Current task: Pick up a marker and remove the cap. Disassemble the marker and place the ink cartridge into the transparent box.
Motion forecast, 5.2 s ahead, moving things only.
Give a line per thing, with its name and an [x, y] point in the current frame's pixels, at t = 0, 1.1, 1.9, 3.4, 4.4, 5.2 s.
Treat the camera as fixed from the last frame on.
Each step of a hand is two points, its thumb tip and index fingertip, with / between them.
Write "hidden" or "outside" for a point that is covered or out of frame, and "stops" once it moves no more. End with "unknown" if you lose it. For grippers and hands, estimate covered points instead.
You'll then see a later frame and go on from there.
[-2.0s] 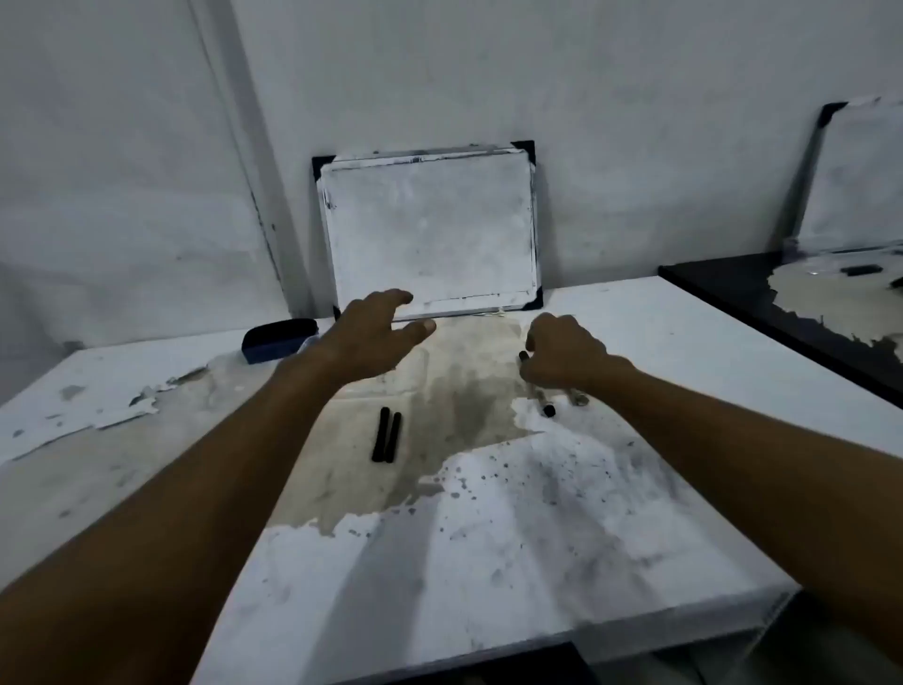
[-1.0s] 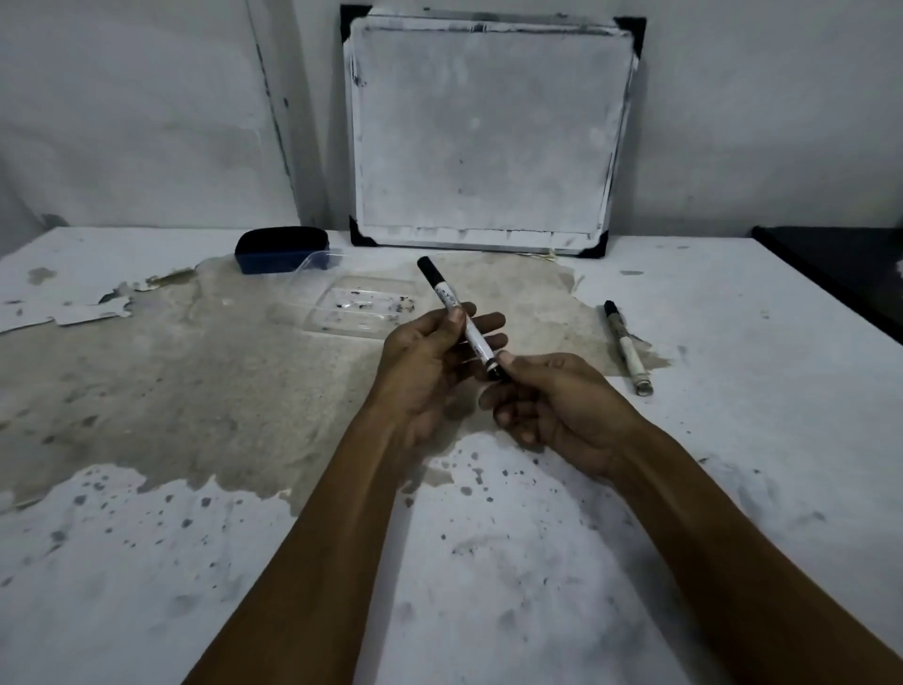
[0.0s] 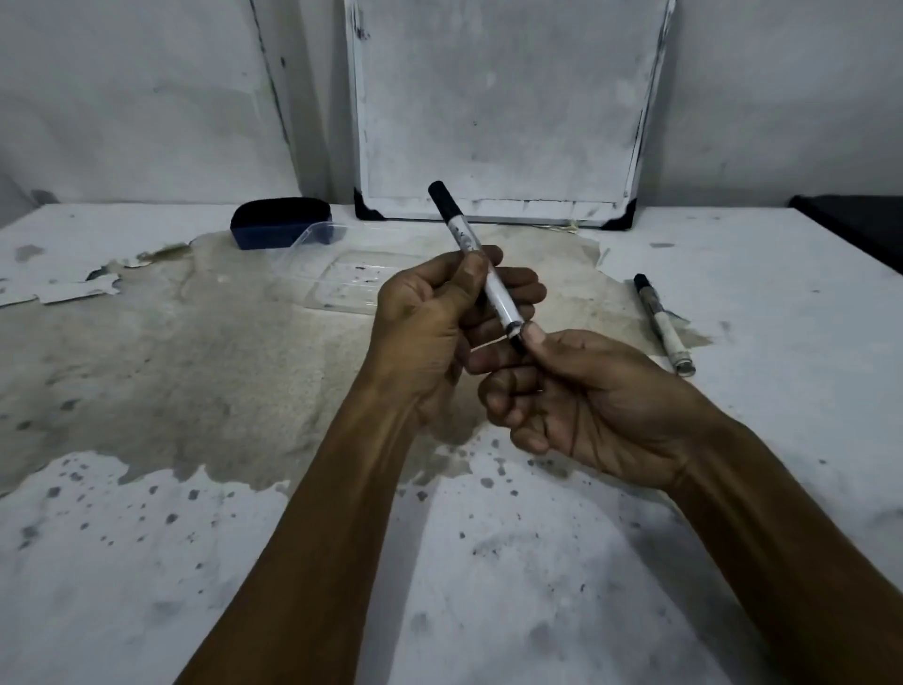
white marker with black print: [477, 264] [479, 279] [452, 272] [395, 273] [182, 258] [230, 254]
black marker end cap: [519, 343] [525, 355] [535, 347] hidden hidden [583, 369]
grey-black ink cartridge: hidden hidden hidden [504, 359] [365, 291] [365, 291]
left hand: [475, 258]/[501, 261] [487, 280]/[509, 291] [465, 268]/[481, 281] [411, 267]/[425, 279] [196, 246]/[215, 255] [246, 241]/[263, 254]
right hand: [518, 329]/[476, 373] [514, 354]/[522, 404] [515, 353]/[525, 351] [512, 376]/[518, 370] [363, 259]/[361, 242] [398, 361]/[416, 343]

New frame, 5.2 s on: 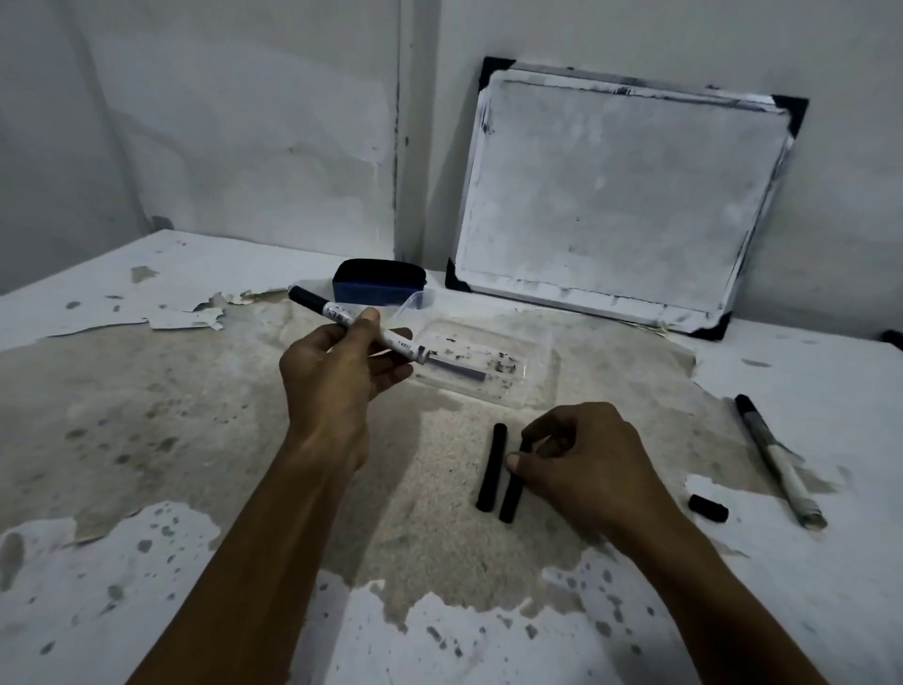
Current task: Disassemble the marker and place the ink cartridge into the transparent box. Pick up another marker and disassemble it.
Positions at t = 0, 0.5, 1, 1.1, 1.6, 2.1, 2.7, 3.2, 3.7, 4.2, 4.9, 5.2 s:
white marker with black print: [358, 323] [447, 356] [453, 357] [453, 357] [474, 364] [471, 360] [487, 375] [500, 376] [512, 374] [415, 456] [413, 481] [411, 483]
white marker with red logo: [779, 460] [779, 460] [779, 460] [779, 460] [779, 460] [779, 460] [779, 460] [779, 460] [779, 460] [779, 460] [760, 422] [656, 371]
black marker end cap: [708, 508] [708, 508] [708, 508] [708, 508] [708, 508] [656, 462] [584, 398] [574, 412] [568, 434] [365, 523] [380, 546] [382, 546]
clear and black marker end plug: [813, 518] [813, 518] [813, 518] [813, 518] [813, 518] [813, 518] [813, 518] [813, 518] [813, 518] [813, 518] [701, 483] [646, 465]
black ink cartridge: [515, 483] [554, 360] [540, 362] [550, 362] hidden hidden hidden hidden hidden hidden hidden hidden
left hand: [373, 311]/[387, 327] [456, 341]/[465, 353] [459, 343]/[470, 358] [464, 344]/[475, 357] [481, 349]/[505, 362] [468, 345]/[480, 358] [489, 359]/[501, 371] [501, 361]/[503, 368] [521, 369]/[517, 364] [432, 443]/[423, 425] [446, 468]/[403, 438] [471, 383]/[429, 360]
right hand: [500, 456]/[518, 438] [600, 353]/[617, 331] [584, 359]/[604, 344] [590, 353]/[613, 339] [500, 396]/[522, 332] [652, 523]/[691, 482] [576, 405]/[562, 379] [544, 420]/[553, 390] [551, 437]/[576, 421] [573, 417]/[585, 417] [736, 474]/[761, 442] [662, 399]/[670, 357]

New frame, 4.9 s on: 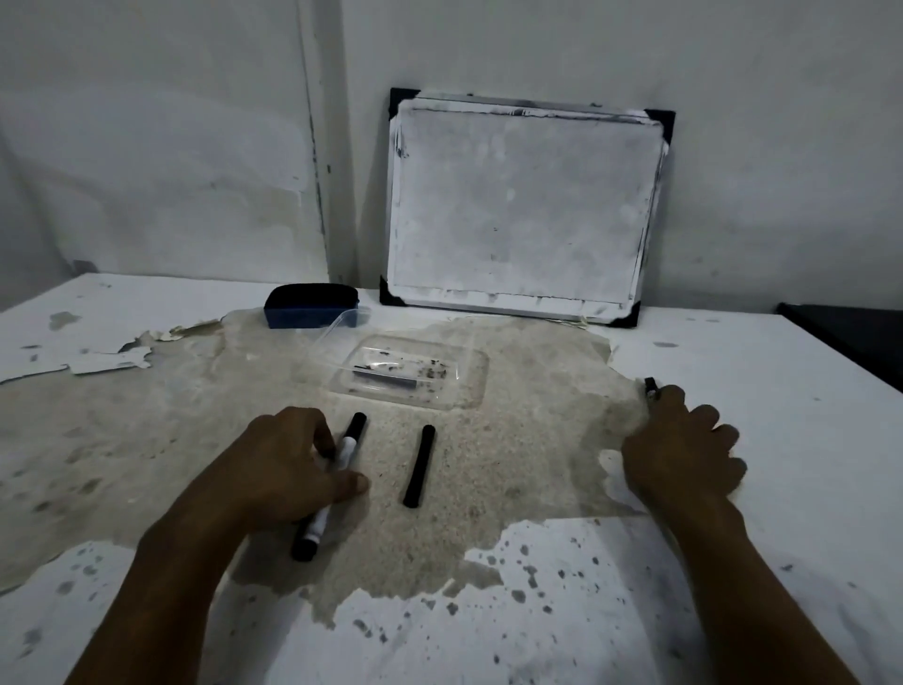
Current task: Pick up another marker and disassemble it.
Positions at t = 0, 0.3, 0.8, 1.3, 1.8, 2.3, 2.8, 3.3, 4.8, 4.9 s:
white marker with red logo: [655, 394] [552, 358] [370, 370] [352, 371] [309, 377] [414, 399] [416, 398] [427, 409] [449, 416] [448, 413]
clear and black marker end plug: [602, 452] [552, 443] [442, 422] [424, 431] [485, 410] [543, 439] [546, 440] hidden hidden hidden
left hand: [375, 472]/[335, 450] [382, 388]/[350, 372] [357, 345]/[381, 342] [355, 348]/[374, 352] [310, 343]/[313, 367] [430, 381]/[408, 380] [423, 378]/[400, 383] [423, 388]/[414, 389] [441, 389]/[427, 383] [442, 391]/[429, 386]
right hand: [642, 443]/[662, 412] [564, 383]/[569, 345] [436, 416]/[404, 452] [417, 431]/[420, 466] [475, 404]/[491, 413] [533, 437]/[561, 425] [522, 432]/[553, 415] [511, 417]/[535, 397] [507, 412]/[522, 398] [508, 411]/[523, 397]

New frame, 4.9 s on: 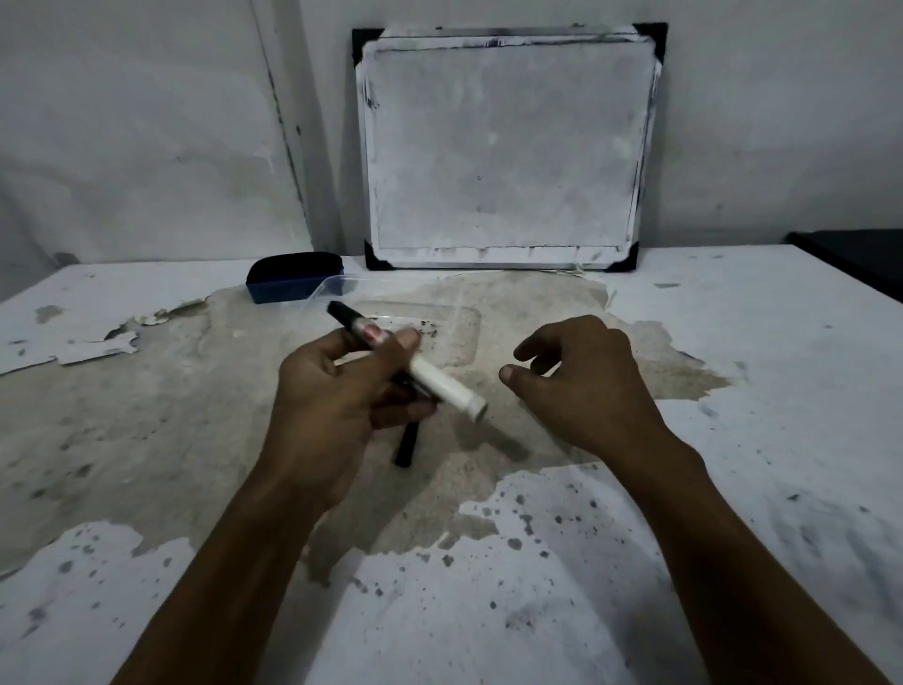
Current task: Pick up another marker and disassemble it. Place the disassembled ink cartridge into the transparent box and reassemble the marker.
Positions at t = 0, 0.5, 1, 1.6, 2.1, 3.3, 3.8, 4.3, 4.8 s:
white marker with red logo: [406, 359] [351, 326] [366, 345] [357, 338] [317, 327] [190, 326] [266, 334] [275, 333] [316, 332]
black ink cartridge: [406, 442] [406, 442] [406, 442] [406, 442] [406, 442] [406, 442] [379, 340] [373, 347] [396, 358]
black ink cartridge: hidden hidden [468, 377] [461, 359] [443, 347] [373, 323] stops
left hand: [419, 345]/[408, 342] [361, 301]/[341, 309] [376, 315]/[361, 337] [360, 306]/[351, 335] [318, 295]/[318, 320] [189, 297]/[193, 318] [262, 308]/[268, 336] [273, 306]/[278, 334] [308, 302]/[314, 334]
right hand: [496, 363]/[512, 348] [497, 358]/[513, 344] [501, 359]/[511, 342] [446, 377]/[451, 340] [458, 355]/[461, 340] [394, 367]/[440, 356] [384, 369]/[401, 373] [382, 367]/[388, 345] [366, 374]/[391, 323]

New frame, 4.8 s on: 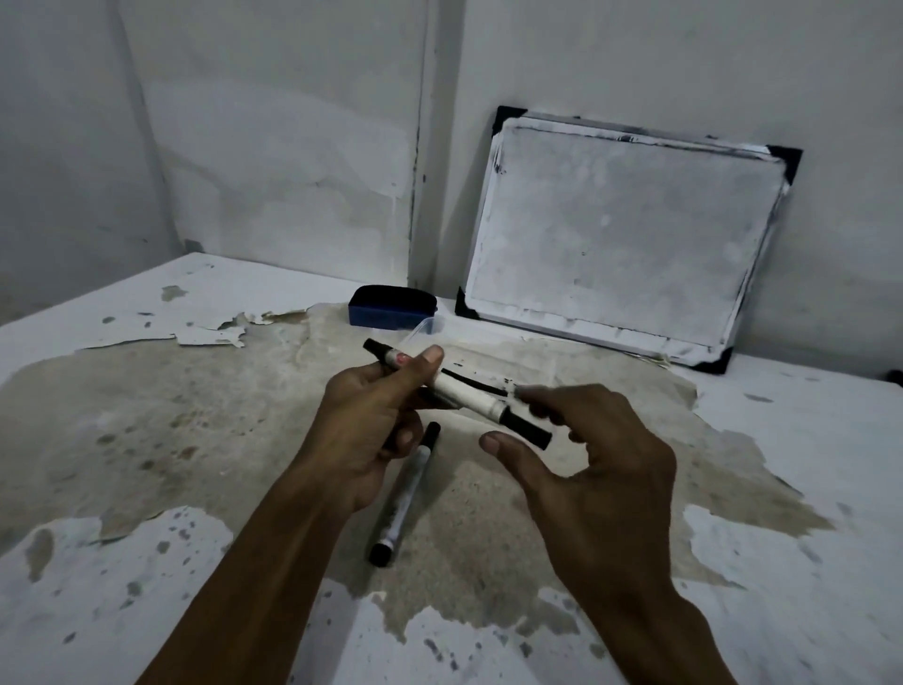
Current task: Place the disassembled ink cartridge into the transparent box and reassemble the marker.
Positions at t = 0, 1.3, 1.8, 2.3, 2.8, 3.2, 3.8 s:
white marker with red logo: [436, 379] [428, 371] [442, 382] [481, 392] [472, 377] [446, 451] [429, 452]
clear and black marker end plug: hidden [536, 425] [515, 430] [442, 451] [458, 464] hidden hidden
left hand: [437, 350]/[433, 379] [427, 343]/[434, 377] [444, 353]/[445, 375] [490, 381]/[497, 392] [491, 376]/[492, 366] [456, 473]/[437, 456] [433, 460]/[405, 424]
right hand: [485, 435]/[519, 392] [536, 442]/[533, 416] [512, 435]/[514, 406] [406, 482]/[441, 474] [451, 482]/[467, 474] [527, 547]/[546, 523] [567, 595]/[594, 582]

